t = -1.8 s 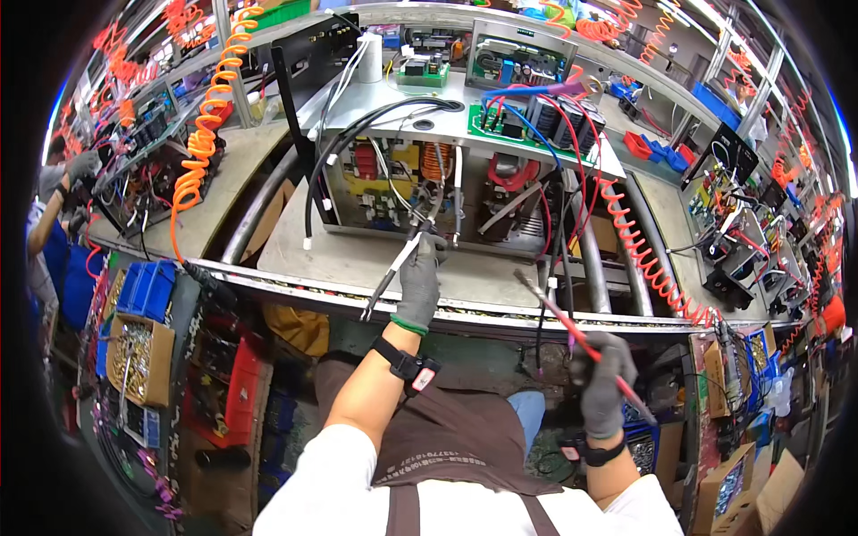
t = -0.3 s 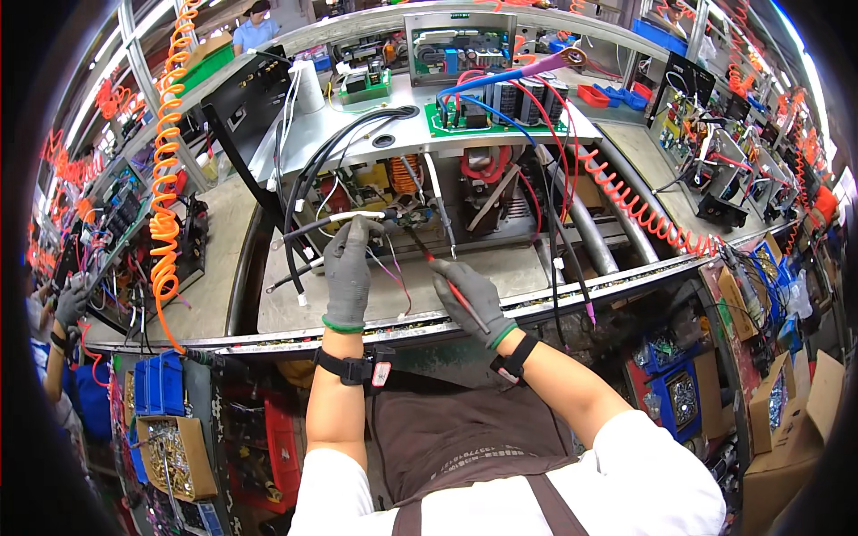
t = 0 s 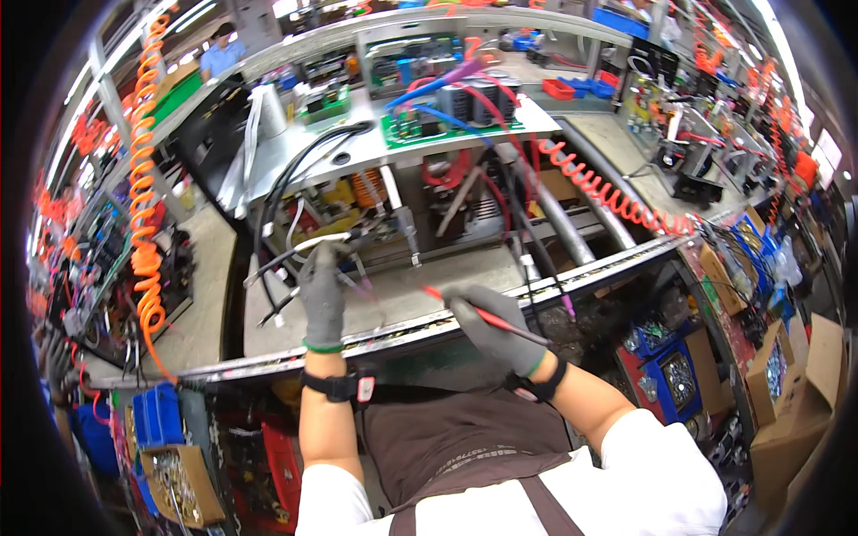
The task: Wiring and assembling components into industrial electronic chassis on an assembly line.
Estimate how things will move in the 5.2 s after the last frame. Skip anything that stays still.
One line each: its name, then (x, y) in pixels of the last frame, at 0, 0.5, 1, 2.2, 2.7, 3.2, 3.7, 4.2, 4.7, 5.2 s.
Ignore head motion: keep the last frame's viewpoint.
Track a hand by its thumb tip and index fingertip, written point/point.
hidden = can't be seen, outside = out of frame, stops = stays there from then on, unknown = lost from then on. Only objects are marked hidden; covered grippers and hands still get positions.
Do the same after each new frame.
long red-handled screwdriver: (483, 315) (775, 253) (816, 278) hidden hidden hidden hidden hidden hidden hidden
pair of white-sleeved leads: (322, 241) hidden hidden (353, 290) (363, 303) stops
black cable with purple-sleeved lug: (547, 261) (547, 261) (547, 261) (547, 261) (534, 267) (514, 277) (447, 275) (433, 266) (430, 265) (431, 253)
left hand: (326, 249)/(342, 252) (303, 268)/(318, 262) unknown
right hand: (459, 307)/(449, 295) (767, 265)/(773, 241) (803, 276)/(805, 271) (756, 215)/(753, 207) (529, 255)/(524, 239) (510, 256)/(507, 261) (458, 245)/(452, 252) (453, 241)/(448, 242) (453, 258)/(443, 245) (454, 254)/(452, 246)

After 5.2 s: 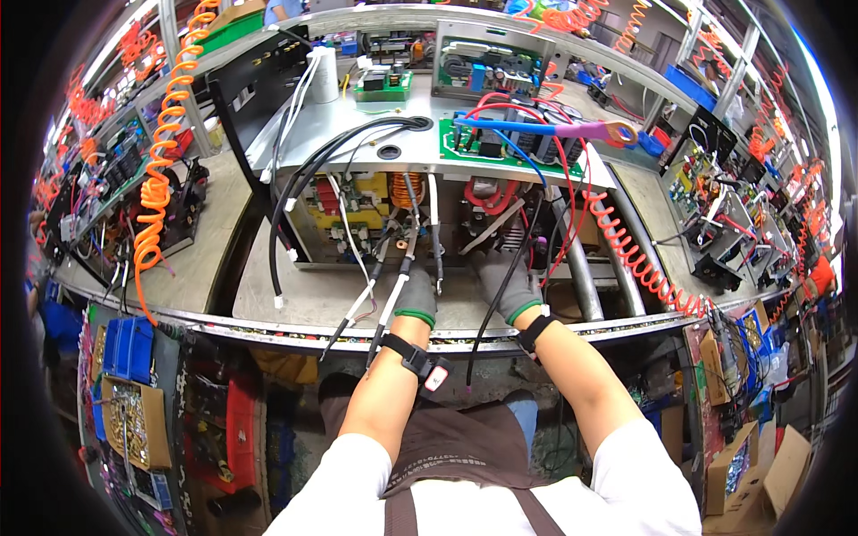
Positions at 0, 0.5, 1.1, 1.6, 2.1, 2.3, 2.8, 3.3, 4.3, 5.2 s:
pneumatic screwdriver with coiled orange hose: (732, 357) (732, 357) (720, 342) (751, 294) (693, 330) (595, 394) (516, 418) (492, 459) (472, 421) (472, 399)
black cable with purple-sleeved lug: (456, 265) (459, 273) (437, 272) (463, 280) (463, 280) (463, 280) (463, 280) (463, 280) (463, 280) (453, 273)
left hand: (414, 260)/(425, 273) (380, 288)/(366, 280) (379, 272)/(377, 267) (394, 255)/(403, 274) (493, 348)/(482, 327) (541, 420)/(543, 384) (489, 445)/(494, 424) (443, 420)/(452, 409) (402, 352)/(404, 357) (395, 292)/(396, 292)
right hand: (477, 272)/(478, 263) (505, 305)/(502, 295) (715, 351)/(726, 349) (742, 297)/(752, 297) (709, 304)/(701, 305) (604, 368)/(597, 369) (535, 400)/(527, 400) (506, 474)/(511, 449) (464, 446)/(477, 430) (461, 419)/(469, 405)

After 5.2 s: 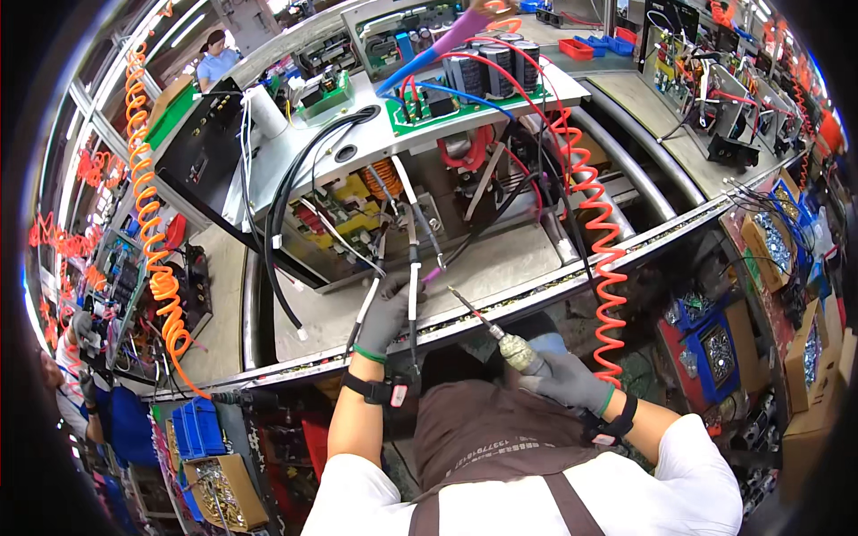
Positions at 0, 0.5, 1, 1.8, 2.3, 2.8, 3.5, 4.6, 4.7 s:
pneumatic screwdriver with coiled orange hose: (527, 360) (504, 358) (467, 341) (456, 324) (449, 330) (441, 338) (437, 342) (429, 344) (426, 343)
black cable with purple-sleeved lug: (468, 241) (476, 239) (459, 237) (451, 235) hidden hidden hidden hidden hidden
left hand: (418, 280)/(420, 279) (420, 279)/(424, 282) (412, 256)/(405, 256) (414, 235)/(410, 233) (424, 257)/(426, 262) (432, 265)/(426, 255) (433, 266)/(423, 263) (417, 276)/(415, 270) (417, 276)/(416, 271)
right hand: (524, 384)/(529, 365) (496, 380)/(505, 369) (463, 350)/(465, 360) (457, 319)/(449, 337) (453, 304)/(436, 332) (435, 315)/(426, 343) (433, 313)/(421, 338) (434, 296)/(414, 323) (433, 298)/(412, 323)

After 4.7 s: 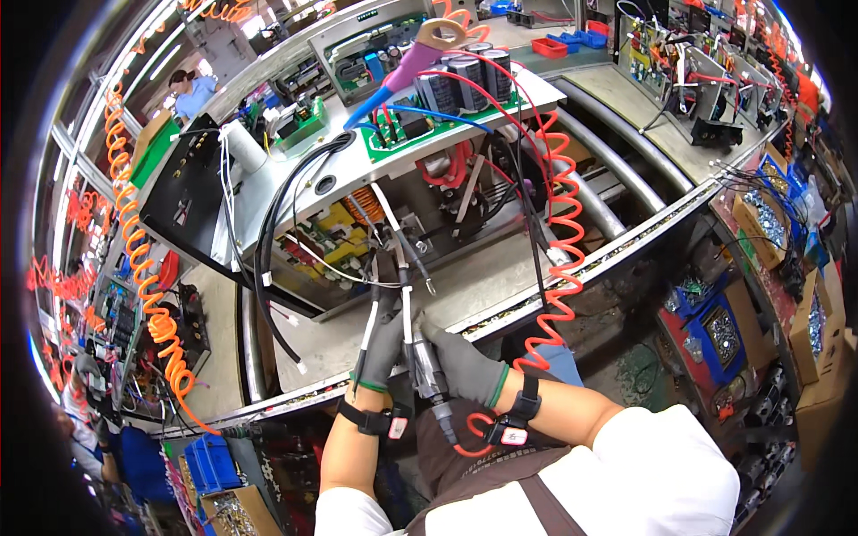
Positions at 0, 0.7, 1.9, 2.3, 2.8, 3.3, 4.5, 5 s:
pneumatic screwdriver with coiled orange hose: (424, 364) (429, 363) (430, 367) (429, 368) (429, 367) (429, 363) (434, 368) (553, 421)
left hand: (408, 298)/(407, 293) (416, 294)/(423, 300) (422, 286)/(413, 292) (432, 288)/(416, 293) (432, 290)/(413, 288) (434, 289)/(410, 272) (412, 293)/(405, 290) (411, 291)/(414, 289)
right hand: (426, 319)/(408, 345) (430, 366)/(422, 366) (411, 358)/(416, 369) (410, 354)/(417, 372) (412, 352)/(415, 371) (413, 350)/(415, 368) (421, 350)/(422, 369) (565, 428)/(561, 404)

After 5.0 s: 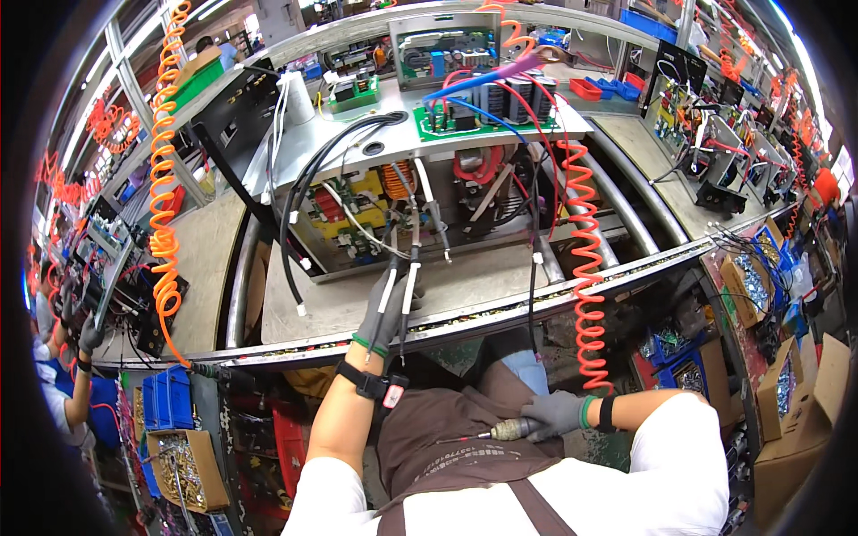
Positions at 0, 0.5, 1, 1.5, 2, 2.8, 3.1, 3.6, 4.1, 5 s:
pair of white-sleeved leads: (398, 289) (398, 289) (398, 289) (422, 281) (405, 288) (411, 287) (408, 284) (418, 309) (423, 289) (351, 251)
left hand: (416, 272)/(417, 273) (412, 249)/(425, 248) (413, 246)/(431, 248) (447, 291)/(434, 263) (470, 311)/(452, 276) (470, 310)/(459, 275) (472, 314)/(452, 272) (470, 303)/(437, 260) (483, 309)/(428, 273) (346, 260)/(347, 258)
right hand: (530, 438)/(529, 415) (523, 427)/(525, 406) (478, 319)/(474, 304) (487, 234)/(474, 246) (516, 228)/(505, 245) (519, 211)/(508, 227) (518, 212)/(507, 228) (482, 237)/(474, 249) (537, 430)/(531, 402) (522, 446)/(524, 422)

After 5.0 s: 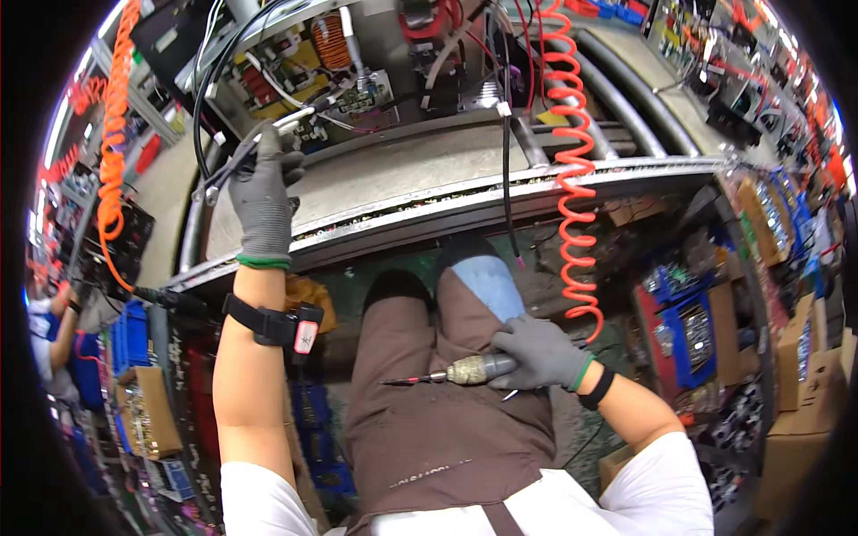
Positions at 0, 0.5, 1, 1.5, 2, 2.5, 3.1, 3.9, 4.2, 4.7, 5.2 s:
pneumatic screwdriver with coiled orange hose: (483, 368) (481, 350) (459, 349) (460, 346) (466, 341) (471, 336) (481, 332) (487, 326) (484, 327) (479, 327) (472, 327)
pair of white-sleeved leads: (284, 123) (279, 129) (292, 132) hidden hidden hidden hidden hidden hidden (274, 127) (269, 139)
left hand: (273, 128)/(281, 133) (260, 132)/(281, 144) (284, 119)/(319, 127) (340, 107)/(351, 117) (344, 101)/(336, 103) (356, 93)/(348, 103) (332, 102)/(333, 120) (326, 114)/(316, 131) (325, 112)/(310, 126) (328, 125)/(320, 126) (306, 145)/(305, 151)
right hand: (500, 378)/(503, 347) (496, 371)/(508, 342) (483, 359)/(486, 337) (488, 358)/(492, 337) (492, 353)/(495, 328) (496, 349)/(498, 322) (504, 342)/(505, 290) (512, 337)/(518, 318) (510, 339)/(517, 321) (503, 341)/(508, 322) (496, 341)/(501, 324)

